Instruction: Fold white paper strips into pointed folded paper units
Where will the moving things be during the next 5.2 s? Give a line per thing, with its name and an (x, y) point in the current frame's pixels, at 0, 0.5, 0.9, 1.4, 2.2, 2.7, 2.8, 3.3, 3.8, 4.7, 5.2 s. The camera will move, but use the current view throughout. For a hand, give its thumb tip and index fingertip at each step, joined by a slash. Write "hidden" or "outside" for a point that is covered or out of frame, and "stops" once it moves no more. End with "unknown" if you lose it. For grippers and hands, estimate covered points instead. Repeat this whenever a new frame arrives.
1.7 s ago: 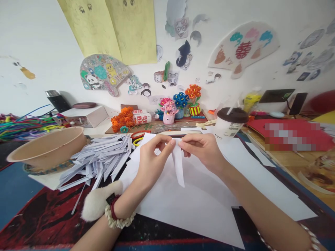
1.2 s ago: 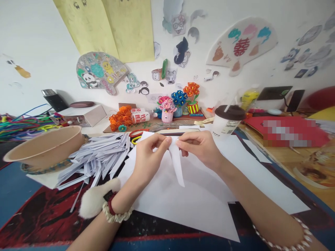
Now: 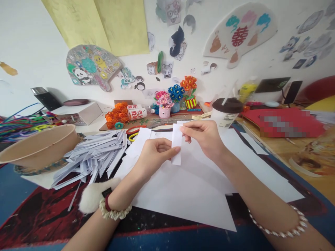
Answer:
white paper strip: (177, 144) (178, 139) (177, 139) (178, 138) (170, 153) (176, 144) (175, 143) (177, 139) (178, 137) (188, 137) (178, 149)
left hand: (182, 149)/(178, 151) (183, 150)/(176, 155) (180, 148)/(175, 156) (182, 151)/(176, 162) (168, 135)/(164, 149) (176, 140)/(170, 154) (176, 141)/(169, 154) (179, 144)/(170, 156) (177, 145)/(171, 159) (179, 145)/(177, 160) (174, 142)/(175, 153)
right hand: (180, 128)/(181, 133) (183, 126)/(184, 129) (182, 125)/(183, 129) (182, 124)/(183, 127) (172, 135)/(172, 139) (178, 129)/(179, 133) (178, 129)/(179, 132) (182, 125)/(181, 127) (183, 123)/(183, 125) (184, 123)/(187, 130) (175, 129)/(170, 135)

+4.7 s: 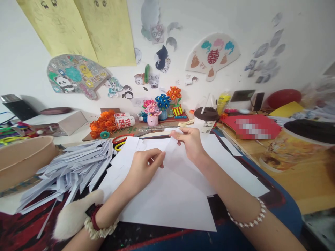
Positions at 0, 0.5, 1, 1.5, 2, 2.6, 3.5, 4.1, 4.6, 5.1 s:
white paper strip: (172, 145) (164, 157) (160, 157) (164, 154) (160, 155) (163, 144) (157, 159) (160, 159) (163, 159) (159, 160)
left hand: (164, 153)/(163, 168) (160, 151)/(161, 161) (161, 149)/(164, 158) (161, 153)/(159, 165) (159, 149)/(158, 156) (163, 152)/(166, 151) (149, 146)/(150, 142) (151, 150)/(158, 142) (154, 149)/(158, 145) (153, 146)/(154, 148)
right hand: (168, 132)/(172, 138) (160, 138)/(156, 143) (157, 143)/(155, 148) (168, 135)/(169, 138) (161, 137)/(161, 142) (159, 142)/(157, 142) (156, 145)/(157, 152) (158, 142)/(168, 152) (158, 145)/(172, 153) (154, 155)/(152, 153)

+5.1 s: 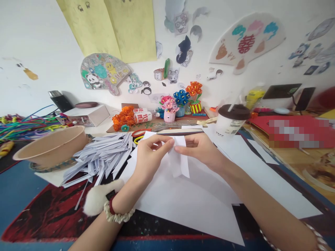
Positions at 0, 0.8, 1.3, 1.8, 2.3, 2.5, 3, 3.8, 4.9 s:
right hand: (175, 150)/(172, 149) (174, 151)/(168, 146) (174, 146)/(169, 144) (174, 152)/(169, 143) (174, 147)/(171, 145) (174, 150)/(173, 151) (173, 153)/(182, 157) (176, 152)/(171, 146) (177, 142)/(181, 154)

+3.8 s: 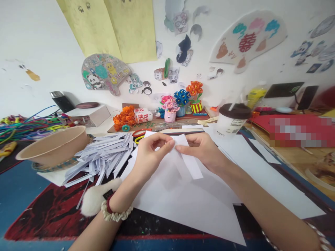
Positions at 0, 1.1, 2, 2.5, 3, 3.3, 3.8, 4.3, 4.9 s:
white paper strip: (185, 158) (184, 154) (172, 154) (175, 144) (175, 152) (179, 159) (182, 161) (182, 161) (180, 158)
left hand: (176, 142)/(173, 145) (174, 141)/(173, 148) (169, 141)/(171, 144) (168, 148)/(173, 149) (172, 143)/(174, 144) (176, 142)/(175, 148) (177, 145)/(174, 150) (174, 143)/(173, 150) (174, 143)/(172, 146)
right hand: (176, 151)/(172, 145) (177, 141)/(181, 153) (179, 144)/(177, 149) (177, 146)/(172, 148) (181, 139)/(178, 142) (179, 140)/(179, 145) (178, 142)/(179, 146) (178, 143)/(179, 146) (176, 141)/(176, 142)

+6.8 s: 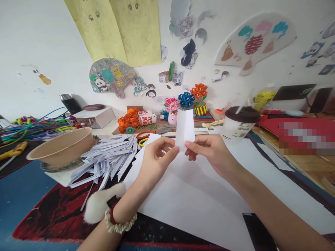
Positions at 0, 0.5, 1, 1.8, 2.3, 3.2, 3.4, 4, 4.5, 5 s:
left hand: (179, 146)/(178, 149) (173, 148)/(180, 152) (179, 146)/(172, 131) (182, 147)/(177, 151) (185, 148)/(181, 153) (186, 149)/(178, 155) (186, 149)/(178, 156) (186, 150)/(180, 157) (182, 145)/(182, 157) (188, 149)/(184, 160)

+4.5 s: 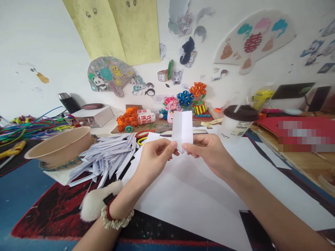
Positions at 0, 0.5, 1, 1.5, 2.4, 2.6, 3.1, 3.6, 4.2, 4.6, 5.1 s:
left hand: (180, 144)/(180, 155) (186, 147)/(182, 158) (186, 148)/(184, 157) (186, 149)/(183, 157) (177, 145)/(177, 154) (179, 144)/(179, 154) (178, 144)/(179, 156) (178, 144)/(179, 156) (175, 142)/(178, 151) (173, 140)/(176, 150) (181, 144)/(180, 155)

